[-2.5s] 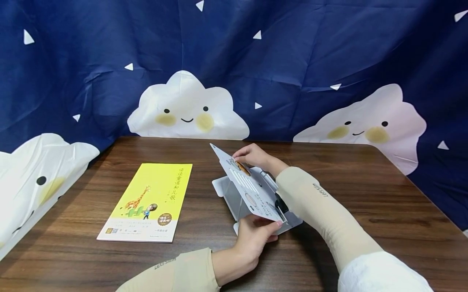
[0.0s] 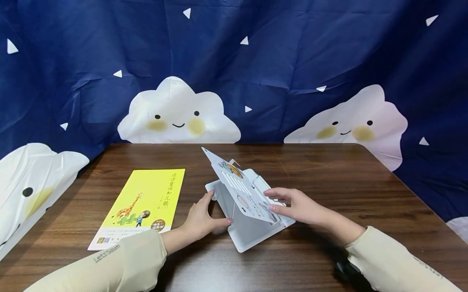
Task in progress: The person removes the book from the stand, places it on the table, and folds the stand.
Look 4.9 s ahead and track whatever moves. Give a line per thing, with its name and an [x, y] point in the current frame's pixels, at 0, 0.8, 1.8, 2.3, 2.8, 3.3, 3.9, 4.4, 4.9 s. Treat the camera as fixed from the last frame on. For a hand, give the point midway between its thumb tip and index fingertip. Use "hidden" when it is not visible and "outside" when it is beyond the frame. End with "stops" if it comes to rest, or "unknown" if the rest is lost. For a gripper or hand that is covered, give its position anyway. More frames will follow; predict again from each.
white folding book stand with space cartoons: [246, 198] [246, 198] [246, 196] [249, 197] [253, 193] [256, 190] stops
left hand: [227, 203] [233, 204] [233, 204] [233, 204] [233, 204] [234, 203] [236, 203] [239, 202] [242, 203]
right hand: [271, 200] [270, 215] [271, 214] [276, 210] [280, 208] [286, 207] stops

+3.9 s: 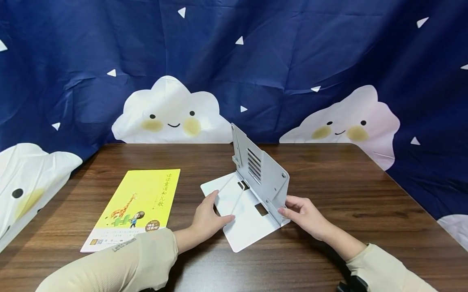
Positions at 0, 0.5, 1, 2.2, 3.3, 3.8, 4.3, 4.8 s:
white folding book stand with space cartoons: [252, 191] [252, 191] [252, 191] [252, 191] [249, 193] [246, 195] [242, 198] [235, 200]
left hand: [231, 202] [234, 202] [237, 203] [236, 204] [228, 177] [230, 166] [223, 175] [214, 188]
right hand: [281, 206] [282, 205] [282, 206] [280, 206] [276, 208] [272, 211] [266, 216] [261, 220]

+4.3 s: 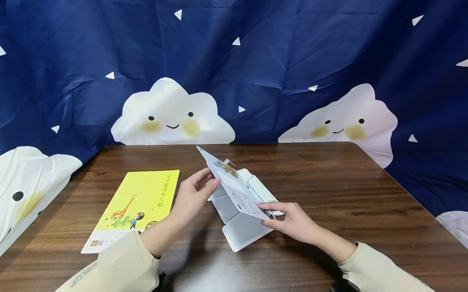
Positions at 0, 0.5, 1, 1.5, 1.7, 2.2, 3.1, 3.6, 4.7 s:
white folding book stand with space cartoons: [240, 197] [233, 199] [229, 206] stops
left hand: [222, 175] [213, 188] [205, 202] [202, 214] [201, 218] [200, 224] [200, 226] [200, 226] [199, 221]
right hand: [265, 215] [260, 219] [256, 223] [254, 227] [254, 228] [253, 231] [253, 228] [268, 211] [274, 214]

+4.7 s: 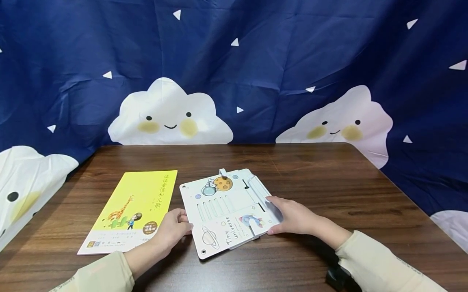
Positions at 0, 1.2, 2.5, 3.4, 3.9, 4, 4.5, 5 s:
white folding book stand with space cartoons: [228, 209] [230, 201] stops
left hand: [198, 222] [198, 203] [198, 197] stops
right hand: [272, 214] [270, 214] [271, 214] [265, 218] [252, 219] [248, 219] [247, 220] [243, 184]

